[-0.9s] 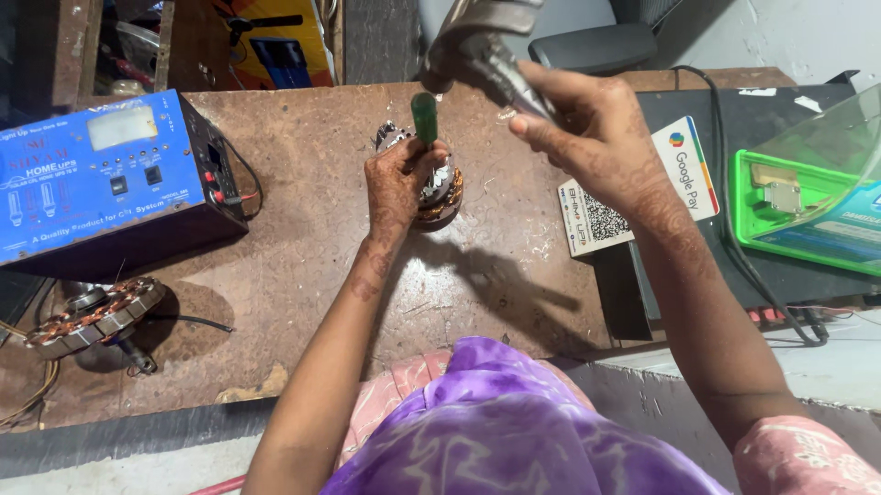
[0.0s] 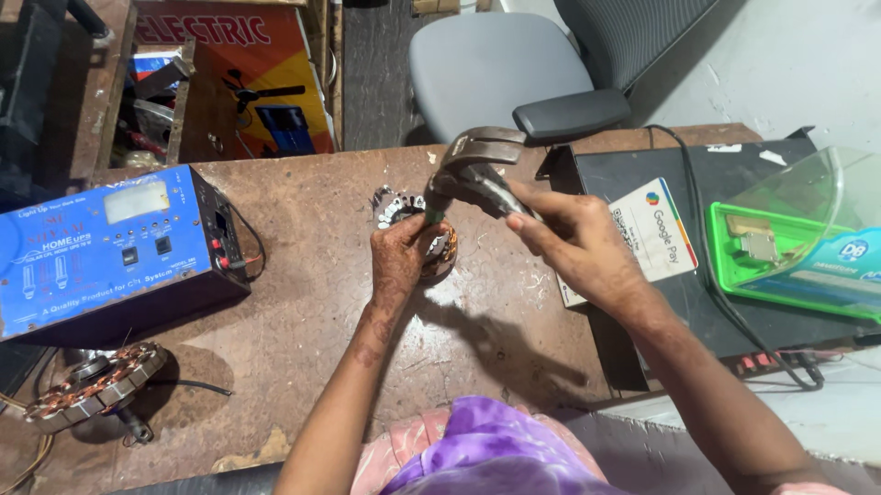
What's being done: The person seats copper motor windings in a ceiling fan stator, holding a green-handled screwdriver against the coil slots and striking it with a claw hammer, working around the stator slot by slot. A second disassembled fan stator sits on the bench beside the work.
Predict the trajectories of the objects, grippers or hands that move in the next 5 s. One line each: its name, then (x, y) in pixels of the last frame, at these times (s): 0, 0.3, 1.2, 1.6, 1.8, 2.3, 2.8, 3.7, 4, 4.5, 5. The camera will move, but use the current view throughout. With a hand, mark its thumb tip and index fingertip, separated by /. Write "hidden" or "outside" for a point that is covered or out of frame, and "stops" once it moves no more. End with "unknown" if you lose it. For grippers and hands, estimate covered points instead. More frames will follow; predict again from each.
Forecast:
steel claw hammer: (496, 193) (499, 200) (492, 220) (550, 165) (524, 187) (491, 181) (517, 260) (523, 253) (521, 257) (517, 259) (516, 265)
green-handled screwdriver: (431, 223) (427, 223) (433, 229) (413, 218) (392, 207) (347, 194) (399, 218) (435, 246) (441, 246) (400, 176) (407, 184)
stator ring with white slot insulation: (409, 220) (409, 220) (409, 220) (409, 220) (401, 220) (388, 218) (393, 218) (422, 223) (428, 221) (423, 225) (423, 225)
left hand: (442, 226)/(440, 212) (440, 224)/(438, 214) (441, 233)/(440, 226) (425, 225)/(426, 213) (407, 210)/(401, 203) (361, 193)/(360, 186) (419, 251)/(396, 221) (443, 269)/(435, 235) (440, 265)/(442, 231) (410, 192)/(421, 175) (419, 196)/(425, 182)
right hand: (515, 217)/(510, 178) (514, 238)/(516, 200) (501, 246)/(501, 205) (571, 227)/(574, 160) (531, 231)/(535, 175) (502, 210)/(493, 187) (506, 270)/(507, 265) (518, 274)/(528, 245) (514, 275)/(526, 243) (510, 274)/(519, 247) (510, 282)/(516, 255)

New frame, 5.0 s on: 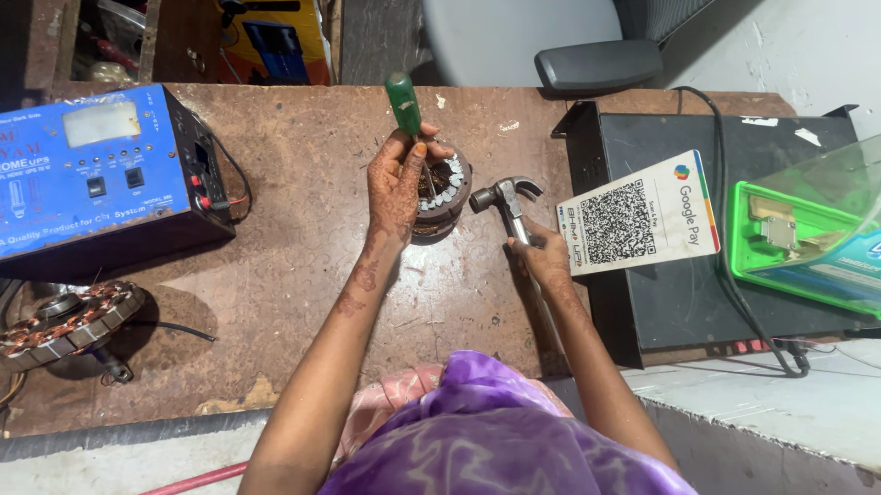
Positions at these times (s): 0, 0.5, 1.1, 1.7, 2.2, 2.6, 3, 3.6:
steel claw hammer: (518, 227) (515, 227) (563, 155) (529, 128) (546, 121) (517, 166) (513, 175) (527, 150)
green-handled screwdriver: (413, 131) (422, 139) (414, 150) (450, 156) (438, 167) (428, 177) (433, 182) (439, 186)
left hand: (425, 146)/(433, 131) (433, 153)/(443, 139) (422, 160)/(437, 156) (447, 165)/(457, 158) (436, 182)/(450, 175) (431, 191)/(446, 164) (435, 195)/(444, 163) (437, 195)/(450, 188)
right hand: (510, 245)/(519, 217) (512, 241)/(514, 227) (562, 187)/(566, 149) (545, 165)/(544, 92) (558, 174)/(557, 110) (541, 209)/(535, 153) (522, 204)/(514, 143) (529, 212)/(522, 151)

